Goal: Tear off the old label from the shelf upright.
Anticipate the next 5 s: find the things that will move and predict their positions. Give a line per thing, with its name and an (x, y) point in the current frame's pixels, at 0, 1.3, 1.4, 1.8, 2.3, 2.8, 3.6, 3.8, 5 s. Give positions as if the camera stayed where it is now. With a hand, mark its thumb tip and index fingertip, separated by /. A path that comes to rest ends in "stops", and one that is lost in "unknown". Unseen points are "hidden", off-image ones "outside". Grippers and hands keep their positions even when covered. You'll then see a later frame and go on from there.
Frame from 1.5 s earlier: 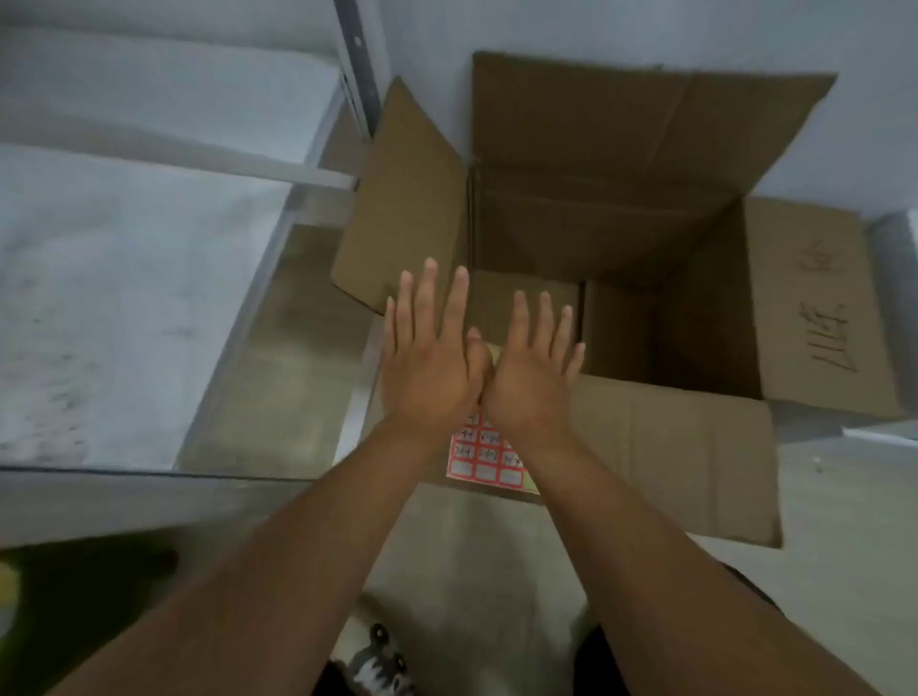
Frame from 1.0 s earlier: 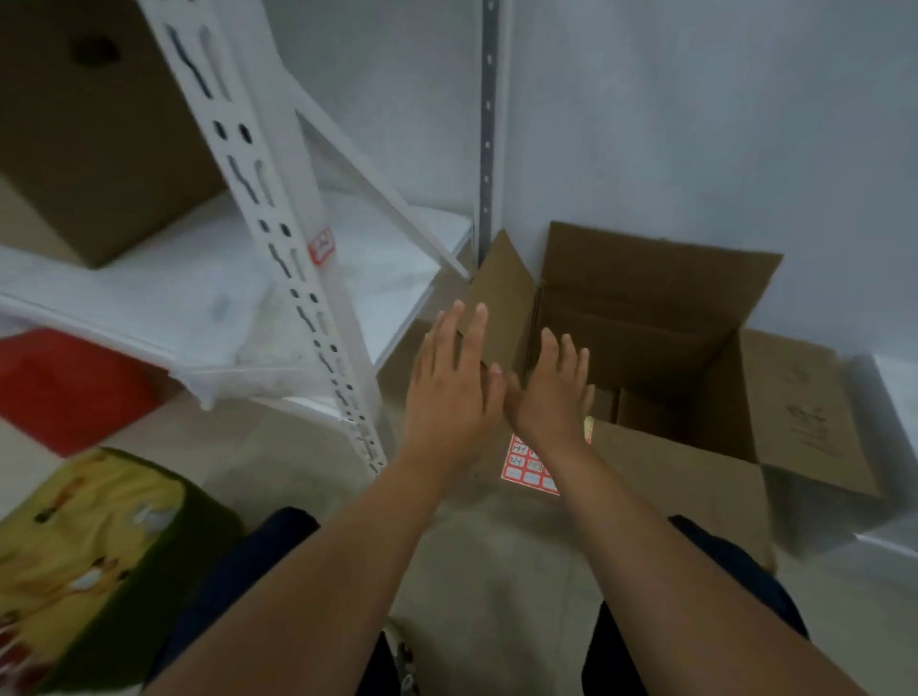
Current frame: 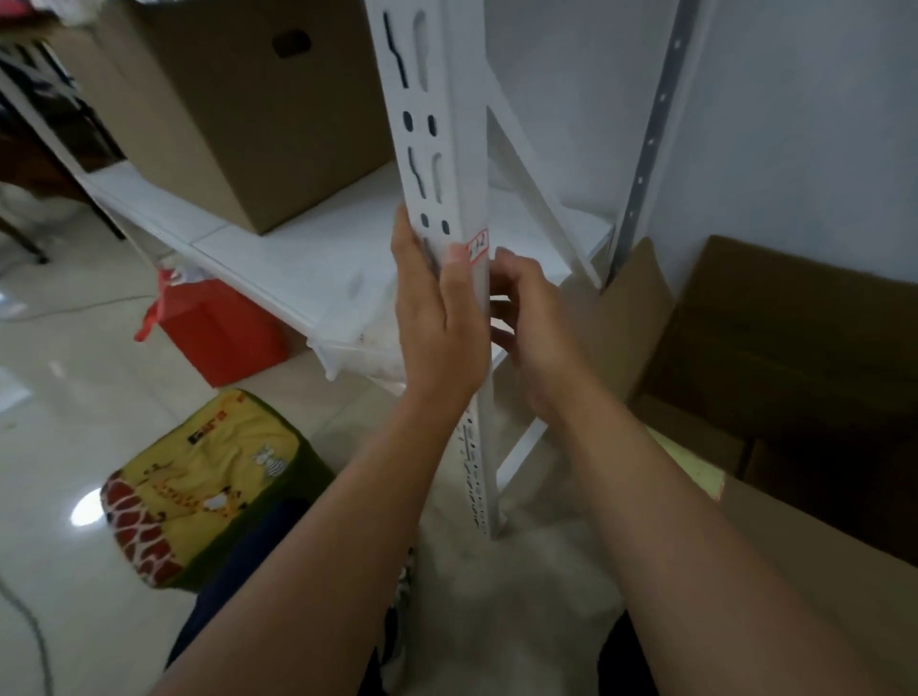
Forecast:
left hand: (455, 239)/(409, 196) (437, 242)/(464, 229) (433, 241)/(464, 232) (430, 242)/(462, 237) (431, 245)/(461, 241) (438, 246)/(462, 241) (438, 244)/(461, 241) (434, 243)/(464, 238) (427, 244)/(464, 237)
right hand: (499, 251)/(447, 272) (469, 252)/(440, 256) (465, 260)/(443, 259) (468, 253)/(439, 252) (473, 251)/(453, 265) (479, 261)/(488, 238) (466, 254)/(483, 252) stops

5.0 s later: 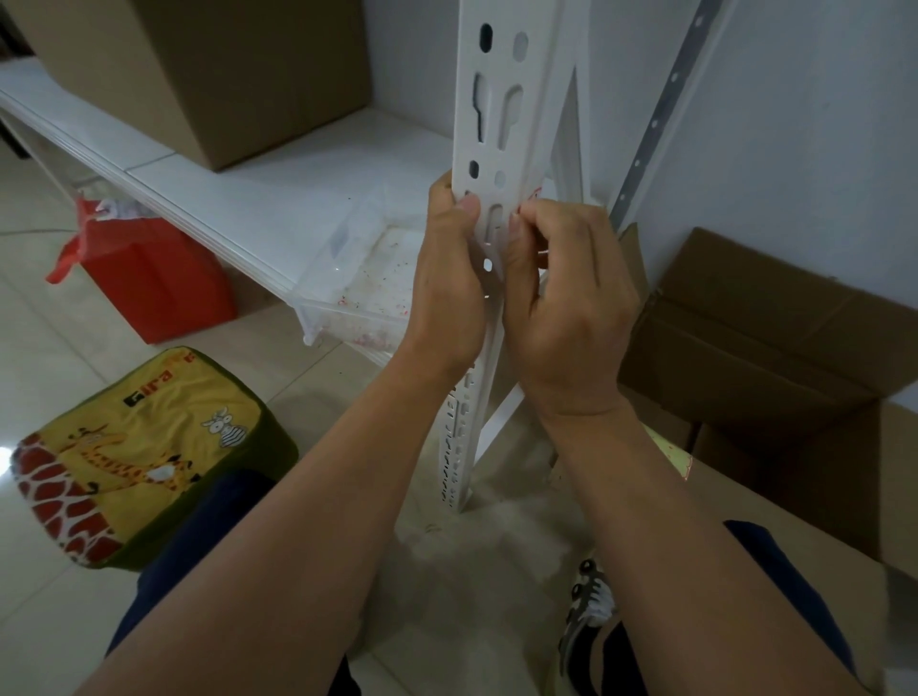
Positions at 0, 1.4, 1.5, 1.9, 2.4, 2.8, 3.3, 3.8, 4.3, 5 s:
left hand: (469, 197)/(502, 194) (504, 217)/(468, 170) (507, 220)/(459, 166) (460, 219)/(469, 190) (444, 218)/(476, 190) (467, 247)/(462, 206) (511, 243)/(510, 219) (495, 244)/(500, 245) (378, 194)/(383, 252) (374, 257)/(390, 267)
right hand: (524, 217)/(534, 214) (538, 218)/(545, 215) (537, 219)/(539, 215) (519, 213)/(528, 217) (498, 226)/(507, 244) (531, 242)/(512, 245) (564, 248)/(517, 249) (561, 259)/(496, 248) (589, 249)/(531, 253) (547, 257)/(513, 262)

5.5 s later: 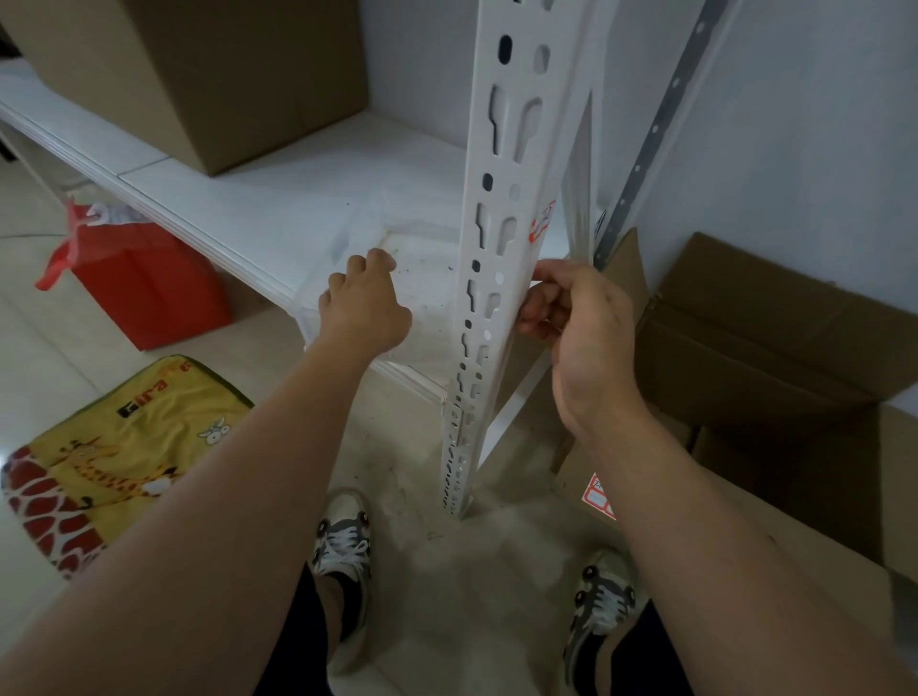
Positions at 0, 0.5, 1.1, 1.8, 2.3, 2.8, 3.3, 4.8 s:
left hand: (393, 304)/(389, 273) (399, 204)/(413, 187) (532, 216)/(487, 160) (529, 218)/(486, 161) (520, 233)/(481, 162) (520, 239)/(486, 166) (503, 251)/(478, 176) (499, 244)/(496, 169)
right hand: (552, 270)/(521, 280) (553, 268)/(514, 287) (574, 253)/(508, 284) (573, 254)/(502, 288) (572, 256)/(503, 284) (561, 249)/(516, 275) (532, 239)/(531, 264) (528, 227)/(532, 243)

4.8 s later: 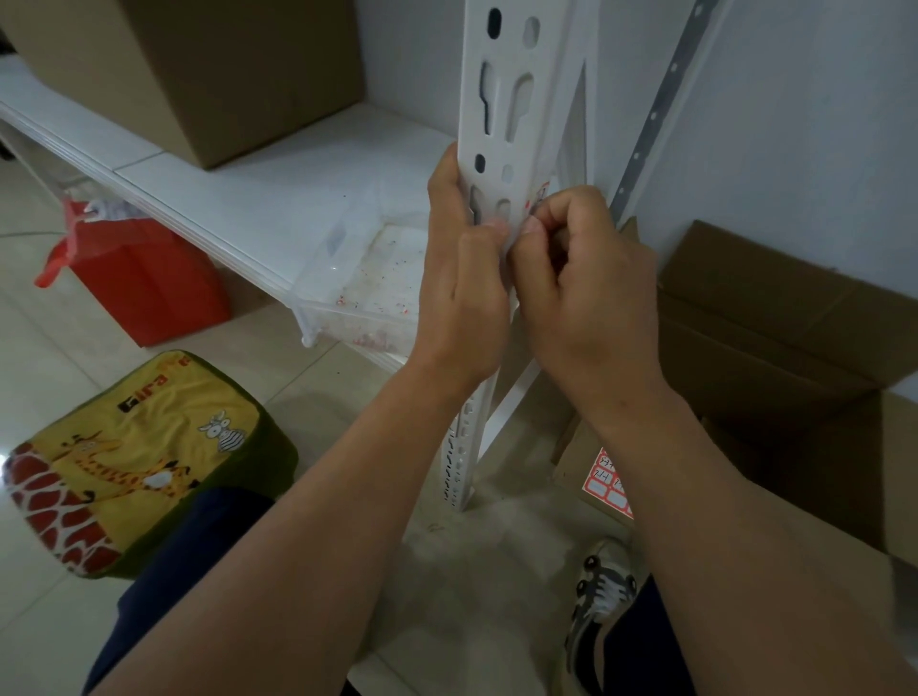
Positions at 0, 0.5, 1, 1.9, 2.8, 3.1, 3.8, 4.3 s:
tiny torn label scrap: hidden (530, 241) (531, 233) (510, 238) hidden hidden hidden hidden
left hand: (493, 228)/(490, 151) (488, 226)/(457, 155) (521, 236)/(512, 210) (489, 236)/(500, 249) (408, 253)/(419, 282) (401, 264)/(396, 274) (412, 250)/(402, 283) (446, 158)/(525, 201)
right hand: (522, 209)/(528, 226) (545, 238)/(529, 250) (526, 240)/(514, 257) (515, 249)/(518, 273) (570, 238)/(534, 281) (564, 241)/(533, 281) (525, 231)/(541, 200) (542, 214)/(552, 185)

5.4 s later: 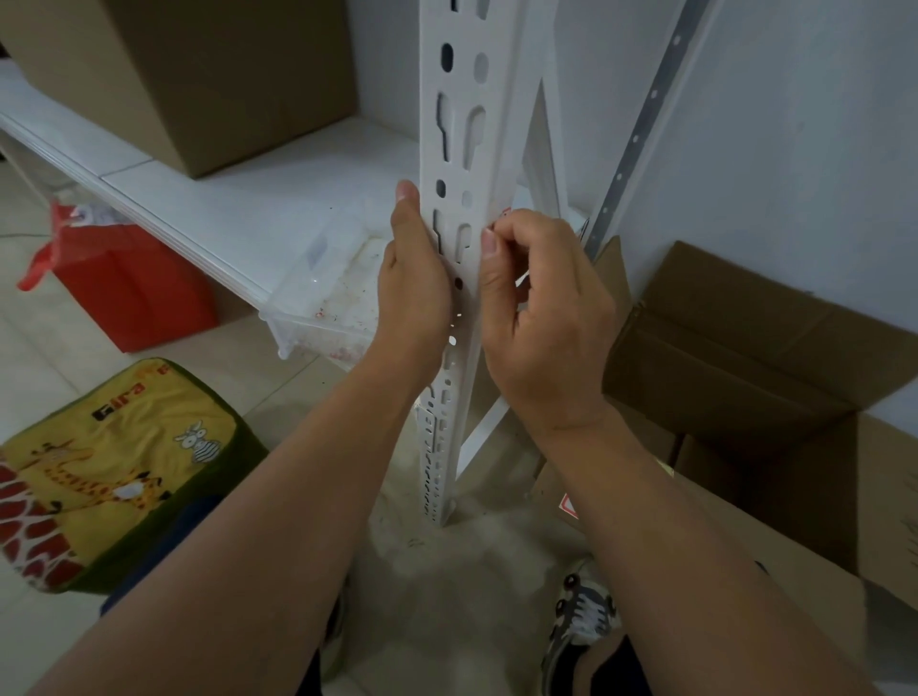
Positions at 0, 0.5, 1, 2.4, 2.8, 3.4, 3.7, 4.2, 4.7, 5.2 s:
tiny torn label scrap: hidden hidden hidden hidden (497, 240) (500, 235) (495, 231) (501, 226) (496, 222) (507, 224)
left hand: (406, 185)/(488, 223) (405, 186)/(487, 218) (408, 188)/(483, 217) (406, 187)/(493, 221) (419, 218)/(427, 210) (486, 240)/(485, 233) (477, 237)/(483, 237) (479, 238)/(491, 224) (482, 235)/(487, 220) (471, 251)/(498, 216)
right hand: (504, 231)/(502, 232) (500, 232)/(501, 230) (503, 231)/(501, 237) (485, 248)/(480, 260) (527, 247)/(492, 253) (547, 232)/(488, 257) (551, 236)/(487, 244) (525, 262)/(495, 231) (517, 261)/(491, 228) (516, 233)/(508, 212)

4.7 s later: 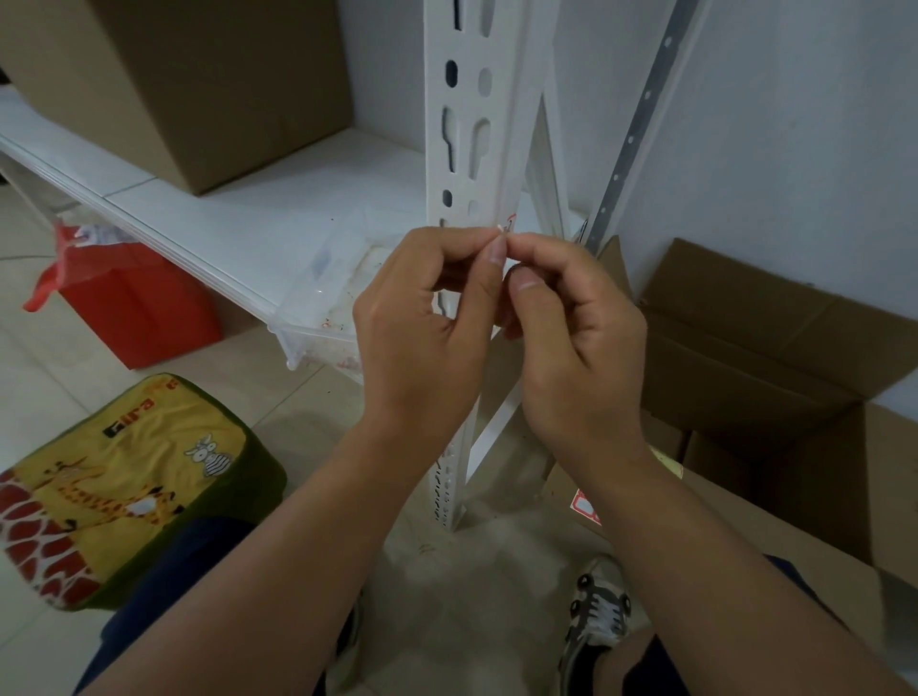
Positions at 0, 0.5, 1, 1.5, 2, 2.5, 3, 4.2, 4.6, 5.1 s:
tiny torn label scrap: (502, 230) (513, 232) (527, 245) (532, 236) (515, 238) hidden hidden hidden hidden hidden
left hand: (489, 243)/(493, 228) (479, 259)/(504, 224) (477, 264)/(507, 227) (508, 261)/(513, 217) (493, 246)/(496, 219) (400, 204)/(433, 265) (360, 241)/(383, 284) (405, 208)/(436, 235) (423, 207)/(497, 212) (420, 209)/(488, 215)
right hand: (523, 266)/(497, 236) (522, 239)/(514, 219) (538, 238)/(524, 236) (538, 240)/(520, 240) (541, 241)/(505, 240) (551, 260)/(508, 241) (571, 275)/(544, 255) (525, 247)/(522, 238) (494, 254)/(502, 239) (497, 251)/(500, 236)

